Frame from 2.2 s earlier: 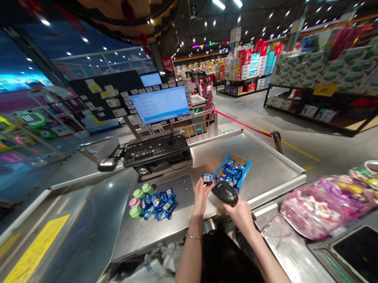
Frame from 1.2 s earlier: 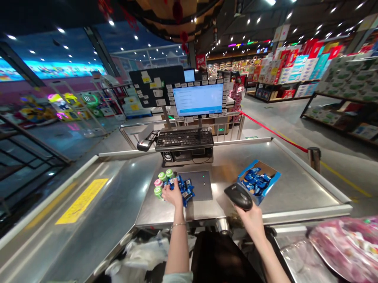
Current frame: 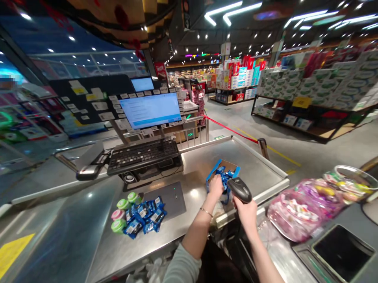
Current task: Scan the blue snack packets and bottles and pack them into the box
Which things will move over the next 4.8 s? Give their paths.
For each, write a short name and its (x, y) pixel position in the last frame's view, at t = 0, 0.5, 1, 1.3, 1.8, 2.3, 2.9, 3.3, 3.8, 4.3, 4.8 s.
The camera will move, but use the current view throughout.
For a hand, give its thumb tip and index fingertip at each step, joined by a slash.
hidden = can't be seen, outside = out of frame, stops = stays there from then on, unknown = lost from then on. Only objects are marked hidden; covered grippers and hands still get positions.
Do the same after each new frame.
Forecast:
black handheld barcode scanner: (239, 189) (248, 191) (222, 200) (210, 204) (206, 206) (206, 207) (216, 200) (246, 192) (247, 192) (214, 204) (207, 206)
blue snack packet: hidden hidden (199, 187) (191, 195) (187, 199) (145, 212) hidden hidden hidden hidden hidden
blue snack packet: hidden hidden hidden hidden hidden hidden hidden hidden hidden (195, 189) (188, 194)
left hand: (221, 184)/(223, 177) (221, 177)/(222, 177) (197, 193)/(197, 194) (188, 204)/(191, 206) (184, 210)/(188, 210) (150, 207)/(151, 208) (191, 195)/(194, 191) (231, 178)/(234, 172) (226, 171)/(225, 173) (189, 194)/(191, 194) (184, 199)/(184, 198)
right hand: (234, 193)/(235, 201) (241, 193)/(243, 198) (219, 208)/(220, 204) (210, 211)/(210, 207) (208, 214)/(207, 210) (206, 216)/(207, 211) (213, 208)/(215, 201) (240, 197)/(241, 201) (241, 196)/(242, 201) (214, 211)/(213, 206) (208, 214)/(207, 210)

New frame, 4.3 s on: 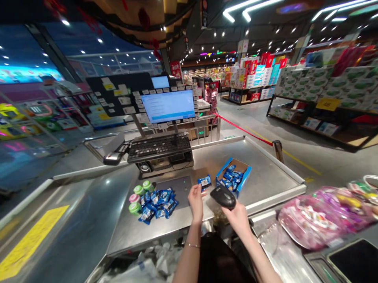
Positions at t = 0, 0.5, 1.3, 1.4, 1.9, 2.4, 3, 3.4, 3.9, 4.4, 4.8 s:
black handheld barcode scanner: (223, 197) (216, 199) (214, 200) (214, 200) (241, 189) (255, 187) (233, 194) (223, 197) (217, 200) (213, 200) (214, 200)
blue snack packet: (205, 182) (198, 186) (147, 200) (148, 199) hidden hidden hidden hidden hidden hidden hidden
blue snack packet: hidden hidden hidden hidden hidden hidden (216, 180) (208, 186) (163, 190) (157, 204) (157, 201)
left hand: (200, 185)/(201, 186) (194, 190)/(194, 189) (151, 197)/(149, 198) (151, 196)/(148, 198) (228, 180)/(230, 179) (235, 177)/(235, 178) (210, 180)/(211, 178) (201, 188)/(203, 185) (159, 195)/(160, 194) (153, 208)/(153, 206) (159, 202)/(154, 198)
right hand: (223, 204)/(222, 199) (216, 205)/(216, 202) (213, 208)/(214, 205) (213, 208)/(214, 205) (236, 193)/(237, 194) (249, 191)/(250, 195) (232, 199)/(234, 196) (224, 204)/(224, 201) (216, 206)/(218, 202) (212, 208)/(214, 204) (213, 207)/(215, 203)

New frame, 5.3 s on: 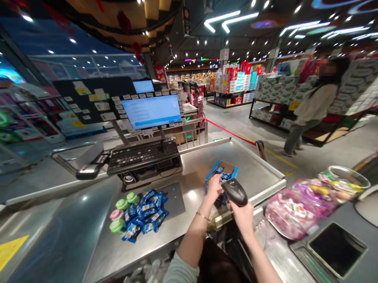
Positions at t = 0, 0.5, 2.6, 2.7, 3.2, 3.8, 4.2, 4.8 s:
black handheld barcode scanner: (234, 192) (246, 189) (210, 205) (208, 206) (216, 199) (243, 188) (245, 187) (218, 198)
left hand: (223, 183)/(225, 176) (229, 181)/(229, 181) (145, 206)/(149, 205) (141, 206)/(145, 206) (174, 192)/(174, 189) (223, 186)/(224, 185) (221, 182)/(220, 179) (196, 186)/(198, 187)
right hand: (229, 198)/(231, 199) (241, 194)/(242, 198) (208, 212)/(209, 207) (207, 213)/(208, 209) (213, 206)/(214, 202) (238, 192)/(239, 195) (241, 192)/(241, 195) (218, 206)/(218, 200)

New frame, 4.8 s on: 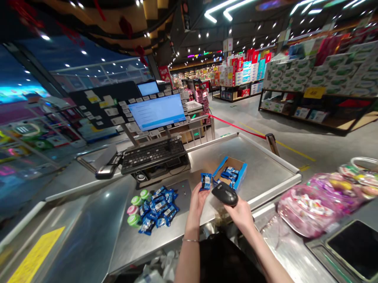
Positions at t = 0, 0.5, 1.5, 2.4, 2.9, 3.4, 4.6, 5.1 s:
black handheld barcode scanner: (225, 194) (218, 199) (213, 204) (251, 185) (253, 184) (254, 185) (234, 191) (232, 191)
blue snack packet: (206, 181) (199, 186) (176, 218) (177, 214) stops
left hand: (202, 183)/(205, 183) (195, 189)/(197, 188) (176, 229)/(179, 220) unknown
right hand: (226, 202)/(225, 196) (220, 206)/(220, 200) (214, 211)/(215, 206) (248, 189)/(248, 192) (248, 190)/(250, 192) (250, 189)/(251, 189) (233, 197)/(233, 192) (233, 197)/(232, 193)

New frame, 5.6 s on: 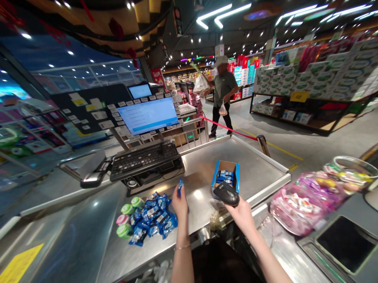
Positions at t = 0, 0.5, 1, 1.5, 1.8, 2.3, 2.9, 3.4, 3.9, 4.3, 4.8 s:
black handheld barcode scanner: (226, 195) (225, 194) (236, 189) (251, 186) (252, 186) (245, 189) (230, 194) (221, 200) (210, 205) (231, 192) (250, 187)
blue snack packet: (180, 188) (178, 200) (172, 202) (172, 202) (172, 202) (172, 202) (172, 202) (172, 202) hidden hidden hidden
blue snack packet: hidden hidden hidden hidden hidden (226, 175) (216, 178) (186, 191) (172, 204) (173, 200) (173, 200)
left hand: (183, 187)/(181, 185) (181, 203)/(178, 199) (206, 187)/(207, 180) (231, 173)/(225, 171) (229, 178)/(226, 174) (225, 179)/(222, 168) (213, 183)/(211, 172) (186, 195)/(181, 188) (171, 210)/(166, 206) (216, 191)/(220, 182) (229, 178)/(228, 172)
right hand: (226, 201)/(226, 198) (225, 200)/(225, 198) (235, 195)/(236, 193) (248, 192)/(248, 191) (250, 192)/(249, 191) (244, 195)/(243, 194) (231, 200)/(231, 196) (221, 207)/(221, 202) (210, 213)/(210, 208) (228, 198)/(230, 197) (247, 192)/(248, 192)

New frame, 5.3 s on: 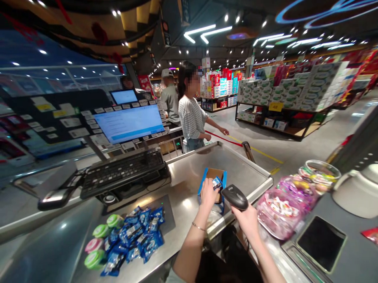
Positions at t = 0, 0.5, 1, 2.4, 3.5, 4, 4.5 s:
black handheld barcode scanner: (234, 197) (217, 209) (209, 213) (248, 197) (232, 201) (208, 215) (195, 227)
blue snack packet: (217, 184) (198, 191) (191, 196) hidden hidden hidden hidden
blue snack packet: hidden hidden hidden hidden hidden (182, 205) (171, 214)
left hand: (217, 188)/(214, 182) (201, 195)/(198, 188) (195, 200)/(191, 192) (216, 184)/(215, 182) unknown
right hand: (233, 204)/(233, 203) (218, 216)/(218, 210) (210, 221)/(210, 215) (240, 200)/(240, 206) (226, 206)/(225, 210) (203, 224)/(205, 226) (195, 238)/(196, 231)

